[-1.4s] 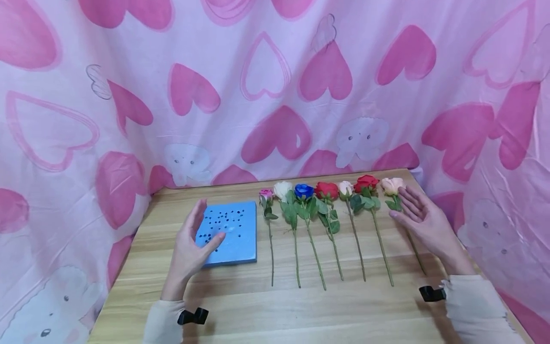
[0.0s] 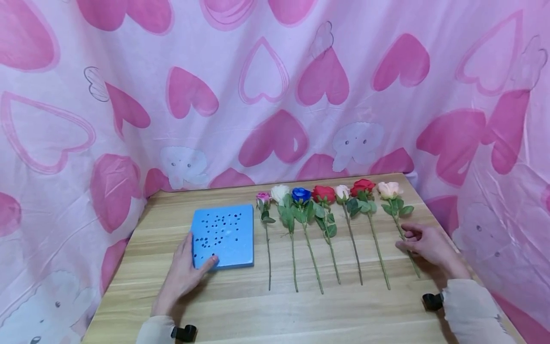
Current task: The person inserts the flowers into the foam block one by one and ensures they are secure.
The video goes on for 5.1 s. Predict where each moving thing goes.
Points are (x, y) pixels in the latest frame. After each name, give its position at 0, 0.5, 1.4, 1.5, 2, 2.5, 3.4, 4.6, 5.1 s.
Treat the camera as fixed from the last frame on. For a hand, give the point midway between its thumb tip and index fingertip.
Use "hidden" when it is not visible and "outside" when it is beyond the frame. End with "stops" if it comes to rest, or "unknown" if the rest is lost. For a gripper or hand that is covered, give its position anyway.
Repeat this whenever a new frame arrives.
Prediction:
peach rose: (396, 214) (393, 213) (394, 211) (395, 209) (392, 198) (387, 184) (352, 163) (288, 155) (266, 157)
right hand: (404, 236) (404, 235) (407, 235) (407, 234) (400, 225) (391, 211) (354, 187) (289, 179) (268, 182)

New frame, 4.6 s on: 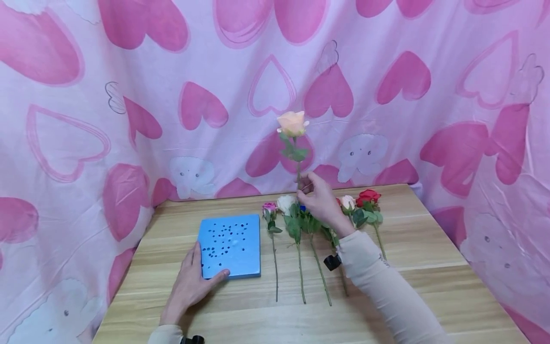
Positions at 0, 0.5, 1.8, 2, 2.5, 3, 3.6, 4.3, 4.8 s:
peach rose: (298, 163) (277, 166) (223, 175) (219, 180) (211, 187) (206, 189) stops
right hand: (297, 187) (276, 191) (225, 200) (220, 204) (211, 210) (205, 212) stops

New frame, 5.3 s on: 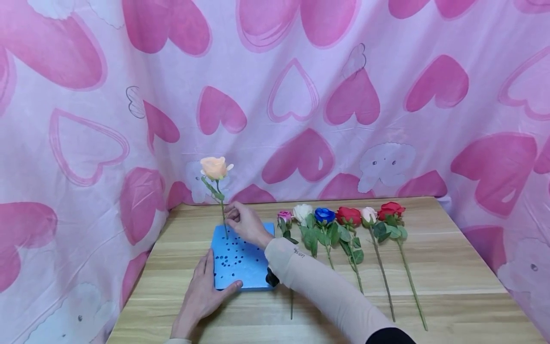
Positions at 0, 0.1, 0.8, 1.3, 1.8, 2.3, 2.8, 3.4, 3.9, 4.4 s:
right hand: (224, 218) (225, 217) (232, 209) (251, 200) (278, 188) (316, 177) (352, 176) (409, 186) (426, 199) (417, 229)

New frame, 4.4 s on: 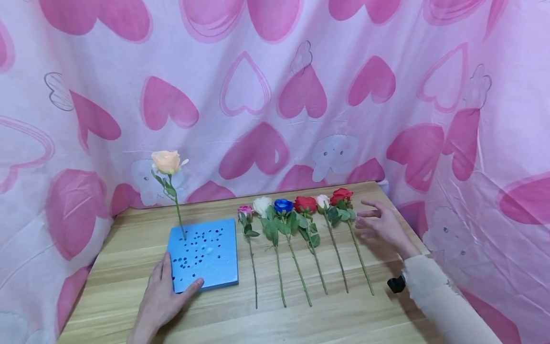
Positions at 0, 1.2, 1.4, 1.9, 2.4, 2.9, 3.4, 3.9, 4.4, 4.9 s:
large red rose: (350, 223) (350, 223) (351, 223) (351, 224) (350, 223) (353, 221) (359, 200) (357, 184) (340, 170) (321, 162)
right hand: (362, 210) (353, 237) (354, 237) (354, 238) (355, 241) (357, 235) (360, 218) (356, 202) (339, 190) (320, 177)

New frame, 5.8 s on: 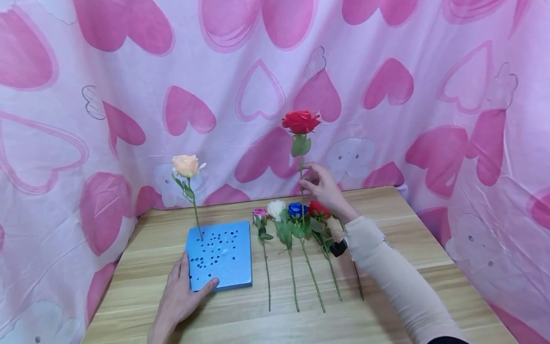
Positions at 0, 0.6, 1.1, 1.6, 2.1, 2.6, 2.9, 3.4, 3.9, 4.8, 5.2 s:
large red rose: (301, 161) (280, 163) (263, 165) (245, 169) (227, 174) (217, 179) (210, 182) (206, 183) (206, 182) (208, 185) (210, 185)
right hand: (300, 175) (277, 177) (260, 178) (244, 183) (227, 188) (215, 194) (208, 197) (204, 197) (203, 196) (204, 201) (205, 202)

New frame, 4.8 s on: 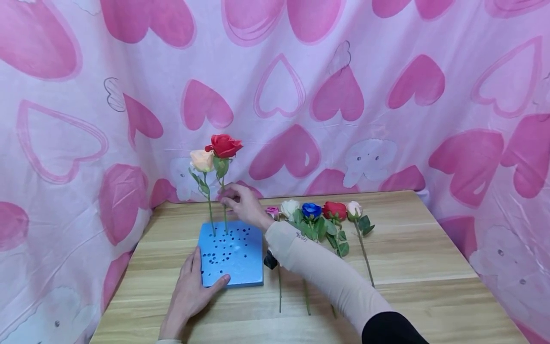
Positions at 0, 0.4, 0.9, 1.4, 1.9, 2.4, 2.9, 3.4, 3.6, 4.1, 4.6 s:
large red rose: (223, 182) (225, 182) (234, 180) stops
right hand: (218, 198) (219, 198) (225, 196) (234, 194) (250, 187) (278, 180) (317, 179) (353, 182) (365, 185) (375, 207) (369, 232)

